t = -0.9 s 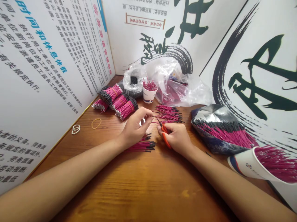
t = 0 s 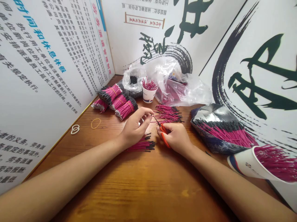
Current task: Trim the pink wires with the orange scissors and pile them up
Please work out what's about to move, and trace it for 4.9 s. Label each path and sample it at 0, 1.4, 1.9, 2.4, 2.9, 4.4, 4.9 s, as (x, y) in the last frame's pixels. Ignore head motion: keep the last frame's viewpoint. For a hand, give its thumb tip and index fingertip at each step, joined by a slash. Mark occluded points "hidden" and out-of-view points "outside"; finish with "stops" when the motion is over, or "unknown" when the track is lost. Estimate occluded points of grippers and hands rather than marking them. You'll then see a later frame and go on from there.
pink wire with black tip: (149, 116) (150, 117) (149, 118) (149, 118) (149, 117) (179, 139) (179, 139)
left hand: (151, 117)/(154, 116) (152, 117)/(153, 120) (152, 118)/(153, 120) (152, 118)/(152, 120) (152, 118)/(151, 120) (147, 116)/(148, 122) (146, 118)/(147, 124)

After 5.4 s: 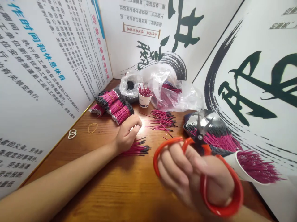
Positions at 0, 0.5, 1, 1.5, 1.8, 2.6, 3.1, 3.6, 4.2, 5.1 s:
orange-handled scissors: hidden (186, 142) (176, 143) (175, 145) (171, 149) (155, 146) (157, 145) (156, 145) (154, 145) (153, 143)
pink wire with black tip: (172, 143) (172, 143) (171, 142) (170, 141) (165, 143) (145, 145) (146, 142) (140, 139) (134, 136) hidden
left hand: (140, 125)/(138, 132) (138, 125)/(135, 131) (142, 126)/(140, 133) (136, 136)/(139, 138) (133, 141)/(138, 142) (139, 144)/(141, 147) (139, 140)/(136, 145) (145, 141)/(144, 144) (137, 134)/(139, 137) (131, 115)/(132, 115)

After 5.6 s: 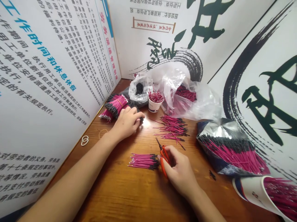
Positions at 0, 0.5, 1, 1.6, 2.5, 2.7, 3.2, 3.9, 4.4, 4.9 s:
orange-handled scissors: (163, 157) (163, 157) (164, 156) (160, 160) (158, 161) stops
left hand: (139, 119)/(143, 119) (140, 120)/(142, 117) (142, 129)/(141, 132) (144, 141)/(145, 145) stops
right hand: (160, 158)/(161, 159) (159, 158)/(160, 159) (159, 157)/(161, 159) (156, 162)/(158, 164) (155, 163)/(157, 164) (154, 162)/(156, 164) (154, 163)/(156, 165) (155, 163)/(157, 166) stops

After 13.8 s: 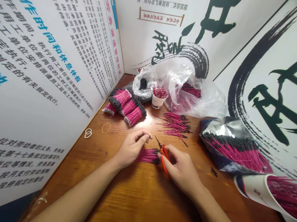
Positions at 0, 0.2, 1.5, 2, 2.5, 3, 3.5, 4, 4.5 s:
orange-handled scissors: (163, 154) (163, 154) (187, 139) (182, 136) (170, 149) (174, 149) (166, 157) (161, 156) (160, 157)
pink wire with black tip: (147, 139) (149, 145) hidden hidden hidden hidden hidden hidden hidden
pink wire with black tip: hidden hidden hidden hidden (161, 145) (160, 143) (158, 150) (151, 145) (143, 140)
left hand: (150, 135)/(151, 140) (150, 136)/(151, 137) (152, 146)/(154, 149) (151, 148)/(154, 152) (157, 147)/(159, 141) (150, 138)/(150, 142) (156, 150)/(159, 152) (145, 138)/(149, 139) (148, 139)/(150, 143)
right hand: (160, 156)/(163, 161) (161, 156)/(162, 160) (184, 139)/(185, 139) (182, 139)/(181, 135) (171, 150)/(171, 152) (170, 147)/(172, 152) (161, 154)/(163, 158) (158, 157)/(164, 165) (157, 160)/(163, 167)

